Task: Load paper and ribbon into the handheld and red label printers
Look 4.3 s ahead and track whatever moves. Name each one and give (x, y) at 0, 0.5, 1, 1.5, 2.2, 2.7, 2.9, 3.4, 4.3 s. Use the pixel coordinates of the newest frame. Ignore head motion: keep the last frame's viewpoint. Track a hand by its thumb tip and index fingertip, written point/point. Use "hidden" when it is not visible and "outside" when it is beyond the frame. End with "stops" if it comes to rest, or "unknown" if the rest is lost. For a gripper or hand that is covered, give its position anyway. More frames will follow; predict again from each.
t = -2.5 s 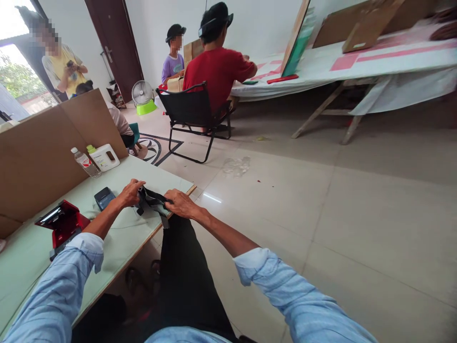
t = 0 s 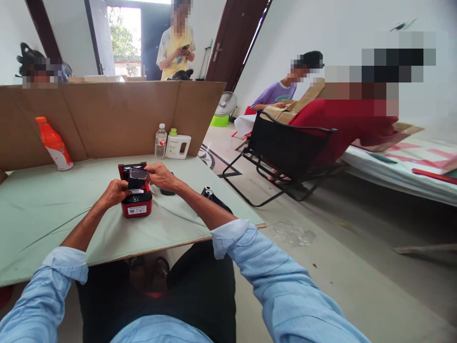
black ribbon roll: (139, 176) (137, 180) (138, 182) (139, 186) (140, 180) (138, 195) (140, 206) stops
left hand: (131, 194)/(134, 193) (134, 191)/(129, 193) (134, 191)/(131, 190) (130, 192)/(130, 193) (135, 192)/(135, 192) (131, 194)/(133, 196) (121, 186)/(129, 182) (121, 177)/(118, 162) (128, 210)/(125, 191)
right hand: (138, 174)/(146, 181) (141, 180)/(140, 184) (143, 182)/(140, 185) (145, 187)/(138, 187) (146, 181)/(140, 181) (146, 189)/(139, 189) (146, 201)/(140, 202) (148, 213)/(136, 204) (146, 209)/(145, 190)

